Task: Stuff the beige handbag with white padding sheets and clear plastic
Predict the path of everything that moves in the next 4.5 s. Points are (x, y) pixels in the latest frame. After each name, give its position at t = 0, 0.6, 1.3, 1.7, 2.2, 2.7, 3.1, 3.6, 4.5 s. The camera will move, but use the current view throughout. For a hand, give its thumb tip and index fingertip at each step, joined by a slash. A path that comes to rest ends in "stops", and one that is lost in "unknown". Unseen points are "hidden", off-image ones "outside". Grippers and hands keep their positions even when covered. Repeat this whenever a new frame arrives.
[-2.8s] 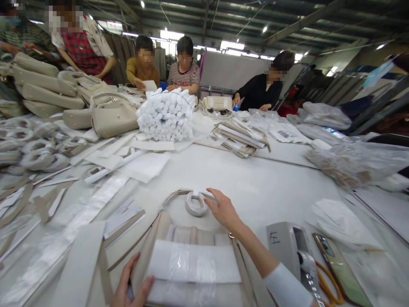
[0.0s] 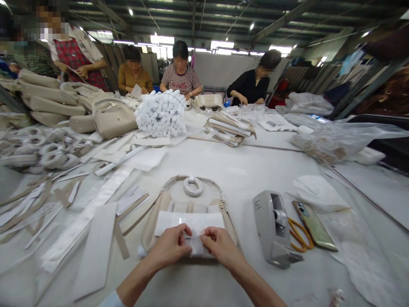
clear plastic strip: (197, 237) (198, 237) (197, 241) (195, 246) (197, 246) (198, 243) (199, 241) stops
left hand: (188, 250)/(190, 239) (187, 247)/(190, 241) (195, 252)/(190, 243) (194, 250)/(188, 241) (190, 252)/(188, 242) (190, 258)/(190, 245) (188, 256)/(190, 247) (190, 246)/(191, 248) (190, 248)/(195, 245)
right hand: (201, 237)/(201, 240) (199, 237)/(202, 241) (199, 239)/(201, 250) (200, 238)/(200, 249) (200, 244)/(200, 254) (201, 247)/(201, 258) (203, 244)/(202, 256) (203, 243)/(200, 252) (202, 241)/(202, 252)

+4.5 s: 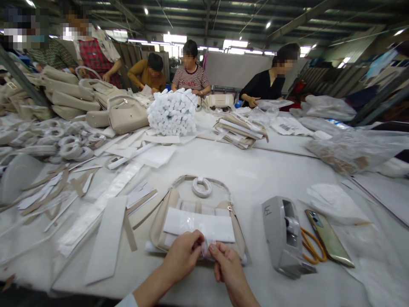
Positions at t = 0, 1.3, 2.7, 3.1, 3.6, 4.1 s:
left hand: (198, 248)/(203, 245) (200, 253)/(202, 263) (205, 243)/(204, 247) (207, 245)/(204, 245) (202, 237)/(200, 245) (206, 242)/(203, 243)
right hand: (210, 242)/(209, 252) (209, 249)/(208, 256) (212, 235)/(215, 247) (213, 228)/(215, 236) (212, 231)/(215, 242) (213, 235)/(213, 242)

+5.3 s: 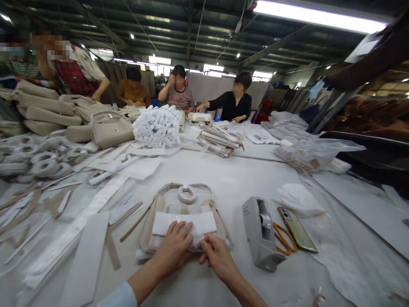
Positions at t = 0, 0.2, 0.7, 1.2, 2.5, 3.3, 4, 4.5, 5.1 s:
clear plastic strip: (198, 240) (198, 239) (200, 238) (207, 204) (196, 245) (210, 280) (204, 271) (201, 269) (207, 283)
left hand: (188, 252)/(192, 241) (186, 248)/(192, 242) (185, 246)/(193, 241) (185, 247)/(190, 246) (182, 247)/(187, 214) (184, 249)/(194, 229) (190, 221)/(190, 213) (194, 201)/(190, 205) (205, 201)/(203, 201)
right hand: (201, 240)/(200, 245) (201, 239)/(201, 247) (205, 236)/(203, 245) (214, 197)/(215, 204) (193, 251)/(195, 261) (236, 286)/(222, 279) (201, 247)/(199, 235) stops

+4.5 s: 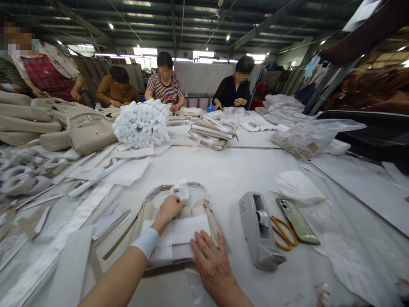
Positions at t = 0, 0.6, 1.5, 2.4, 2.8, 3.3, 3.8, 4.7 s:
clear plastic strip: (194, 280) (200, 296) (217, 297) (210, 285) (210, 284) (203, 280) (199, 266) (196, 221)
left hand: (185, 203)/(180, 208) (196, 202)/(194, 203) (194, 202)/(193, 204) (189, 194)/(190, 192) (189, 194)/(191, 192) (191, 195)/(192, 192) (188, 194)/(190, 191) (191, 195)/(194, 194)
right hand: (192, 256)/(190, 242) (191, 256)/(189, 241) (220, 285)/(222, 303) (211, 282)/(209, 287) (212, 289)/(211, 276) (205, 284)/(206, 270) (219, 299)/(206, 273) (200, 233)/(201, 241)

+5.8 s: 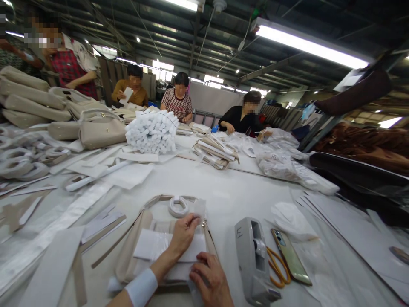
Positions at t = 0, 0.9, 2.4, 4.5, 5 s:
clear plastic strip: (197, 252) (199, 249) (197, 260) hidden (199, 284)
left hand: (198, 220)/(201, 220) (192, 257)/(200, 252) (188, 289)/(198, 248) (190, 266)/(199, 251) (183, 266)/(201, 254)
right hand: (196, 272)/(193, 271) (210, 256)/(209, 237) (205, 271)/(192, 269) unknown

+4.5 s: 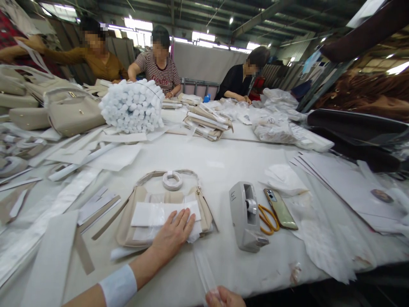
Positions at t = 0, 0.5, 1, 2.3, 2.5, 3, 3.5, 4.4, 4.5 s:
clear plastic strip: hidden (195, 242) (196, 255) (198, 257) (199, 256) (195, 240) (196, 246) (198, 258) (197, 262)
left hand: (186, 230)/(194, 216) (180, 230)/(196, 218) (186, 230)/(196, 219) (191, 235)/(196, 221) (191, 236)/(197, 221) (197, 240)/(199, 227) (191, 235)/(200, 228) (193, 238)/(197, 226) (193, 238)/(197, 226)

